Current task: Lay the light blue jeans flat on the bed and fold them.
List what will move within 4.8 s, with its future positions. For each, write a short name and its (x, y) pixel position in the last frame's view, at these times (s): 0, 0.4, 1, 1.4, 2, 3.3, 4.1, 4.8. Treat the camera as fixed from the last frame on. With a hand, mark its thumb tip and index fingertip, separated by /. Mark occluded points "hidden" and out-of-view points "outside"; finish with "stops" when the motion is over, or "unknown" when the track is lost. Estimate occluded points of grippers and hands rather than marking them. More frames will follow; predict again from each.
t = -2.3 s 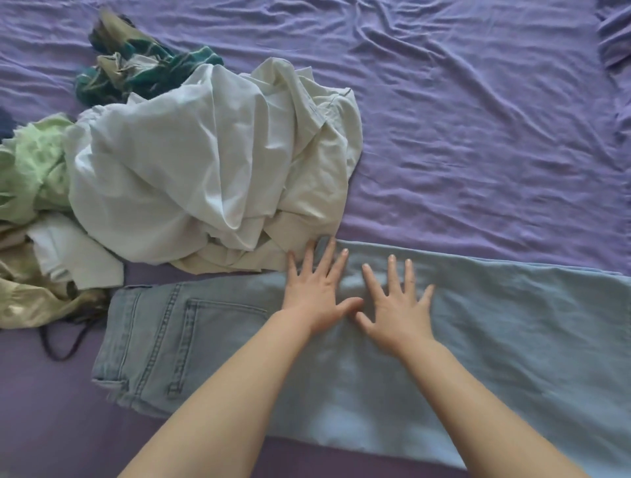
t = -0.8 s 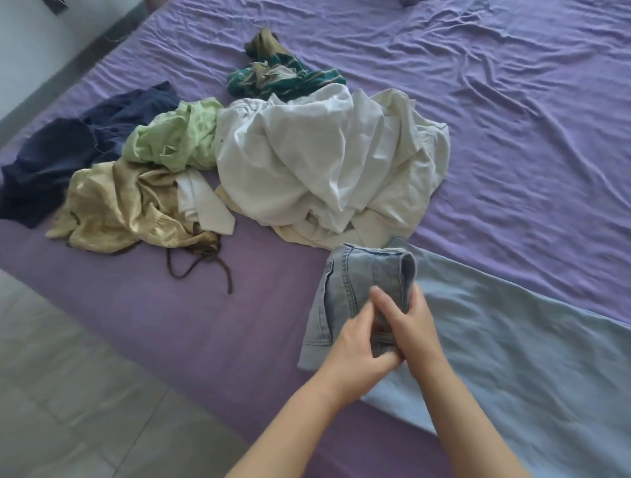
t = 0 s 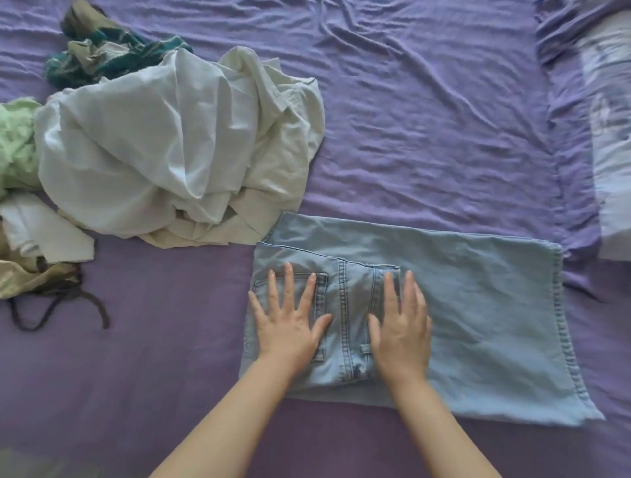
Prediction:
light blue jeans: (434, 320) (434, 320) (434, 320) (437, 320) (498, 337) (472, 319) (496, 213) (478, 187)
left hand: (328, 311)/(309, 272) (323, 312)/(307, 273) (273, 264)/(243, 251) (334, 230)/(309, 219) (523, 271)/(585, 243) (484, 318)/(437, 274) (458, 186)/(459, 146) (468, 202)/(461, 172)
right hand: (367, 319)/(386, 275) (342, 317)/(354, 280) (284, 342)/(305, 296) (284, 400)/(290, 351) (611, 415)/(629, 366) (545, 337)/(578, 310) (568, 223)/(616, 182) (503, 212)/(512, 190)

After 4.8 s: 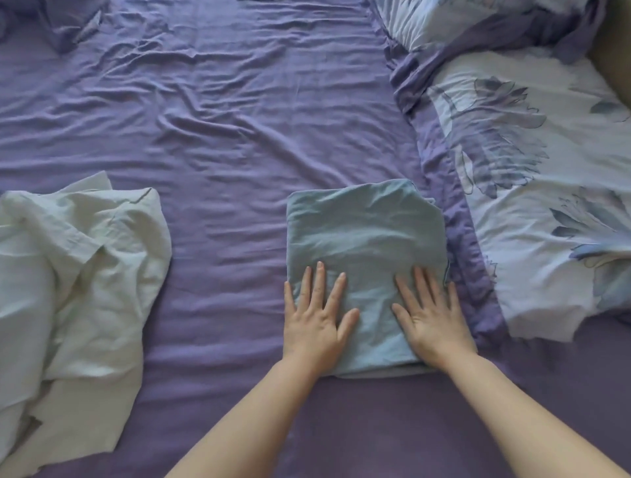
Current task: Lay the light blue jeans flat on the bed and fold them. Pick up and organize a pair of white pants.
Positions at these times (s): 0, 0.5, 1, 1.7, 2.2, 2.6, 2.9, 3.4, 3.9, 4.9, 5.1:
white pants: (22, 315) (22, 315) (22, 315) (22, 315) (22, 315) outside outside outside outside outside outside
left hand: (354, 308)/(339, 270) (331, 355)/(322, 319) outside outside outside outside outside outside outside outside outside
right hand: (398, 306)/(403, 272) (374, 345)/(377, 308) outside outside outside outside outside outside outside outside outside

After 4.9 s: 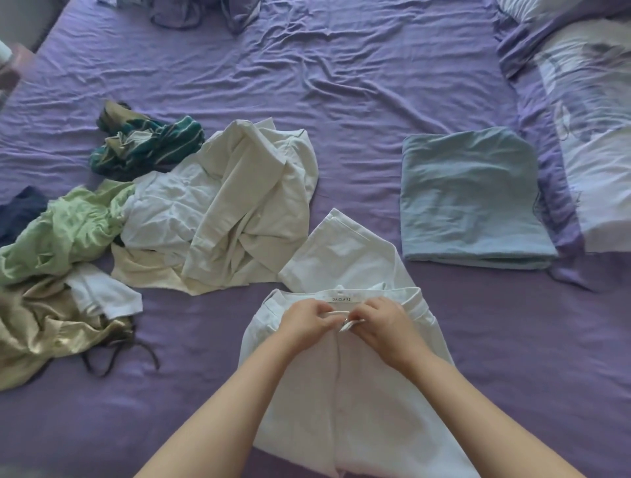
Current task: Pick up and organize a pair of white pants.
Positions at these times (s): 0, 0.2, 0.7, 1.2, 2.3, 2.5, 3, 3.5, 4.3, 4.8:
white pants: (345, 370) (345, 369) (342, 374) (347, 381) (350, 375) (350, 368) (352, 382) (384, 441) hidden hidden
left hand: (344, 317)/(335, 327) (352, 312)/(335, 320) (339, 315)/(333, 324) (360, 331)/(345, 330) (338, 314)/(331, 286) (317, 316)/(276, 281) (268, 327)/(257, 330) (174, 232)/(136, 241) unknown
right hand: (351, 330)/(353, 323) (348, 327)/(350, 321) (352, 326)/(350, 317) (357, 324)/(354, 318) (379, 330)/(373, 293) (393, 326)/(410, 287) (415, 328)/(417, 325) outside unknown

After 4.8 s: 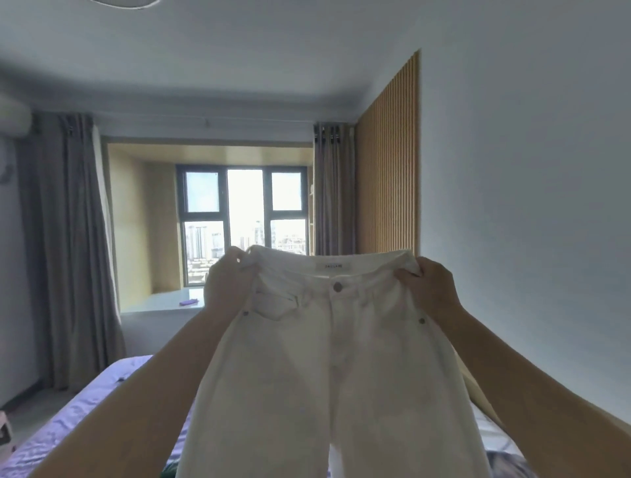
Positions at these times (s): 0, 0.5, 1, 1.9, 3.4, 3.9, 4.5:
white pants: (333, 384) (330, 320) (349, 416) (336, 438) (314, 470) outside outside
left hand: (256, 260)/(247, 262) (314, 209)/(308, 218) (344, 342)/(336, 344) (310, 356)/(312, 341) (305, 359)/(319, 304) (292, 434)/(285, 412) (266, 390)/(266, 373)
right hand: (396, 268)/(403, 277) (344, 224)/(350, 232) (343, 334)/(342, 326) (349, 368)/(365, 320) (325, 434)/(324, 414) (325, 461)/(344, 451) (330, 457)/(329, 435)

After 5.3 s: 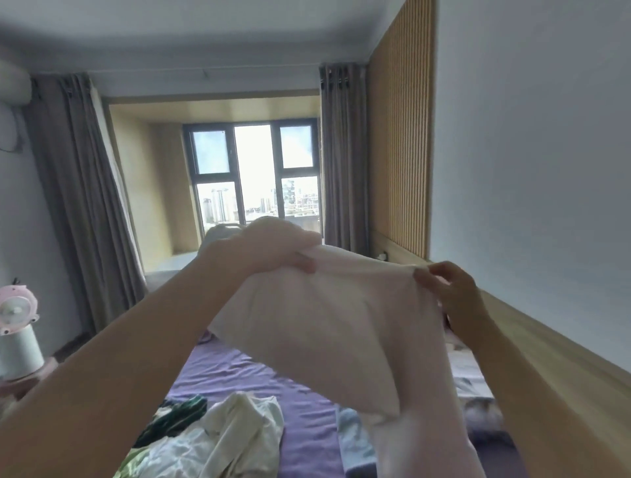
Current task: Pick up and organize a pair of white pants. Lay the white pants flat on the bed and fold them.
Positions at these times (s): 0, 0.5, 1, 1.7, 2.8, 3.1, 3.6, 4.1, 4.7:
white pants: (365, 340) (364, 433) outside outside outside outside outside outside outside
left hand: (322, 262)/(312, 248) (335, 349)/(310, 348) outside/(229, 477) outside outside outside outside outside outside
right hand: (414, 270)/(418, 276) (382, 349)/(387, 352) (298, 456)/(303, 459) outside outside outside outside outside outside

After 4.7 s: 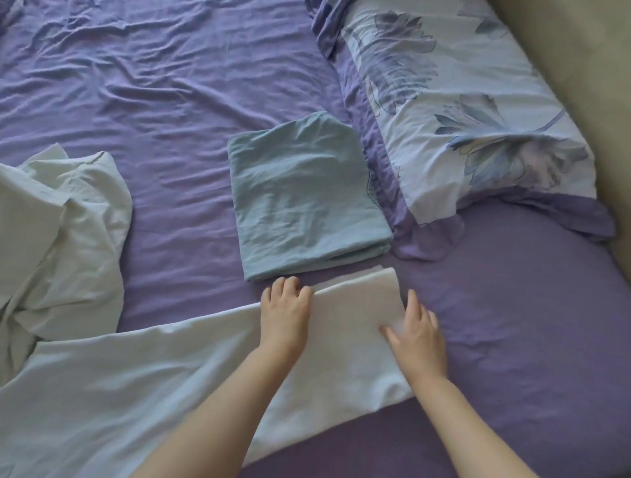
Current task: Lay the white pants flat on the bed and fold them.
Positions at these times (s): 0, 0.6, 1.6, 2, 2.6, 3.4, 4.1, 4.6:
white pants: (192, 389) (206, 371) (174, 393) (170, 392) (223, 372) (223, 372) (168, 398) (122, 431)
left hand: (298, 310)/(305, 292) (358, 282)/(358, 271) (352, 399)/(348, 384) (364, 418)/(356, 401) (200, 433)/(187, 390) outside outside outside
right hand: (383, 324)/(411, 289) (396, 339)/(411, 330) (438, 362)/(427, 347) (450, 365)/(442, 349) (235, 423)/(229, 382) outside outside outside/(25, 447)

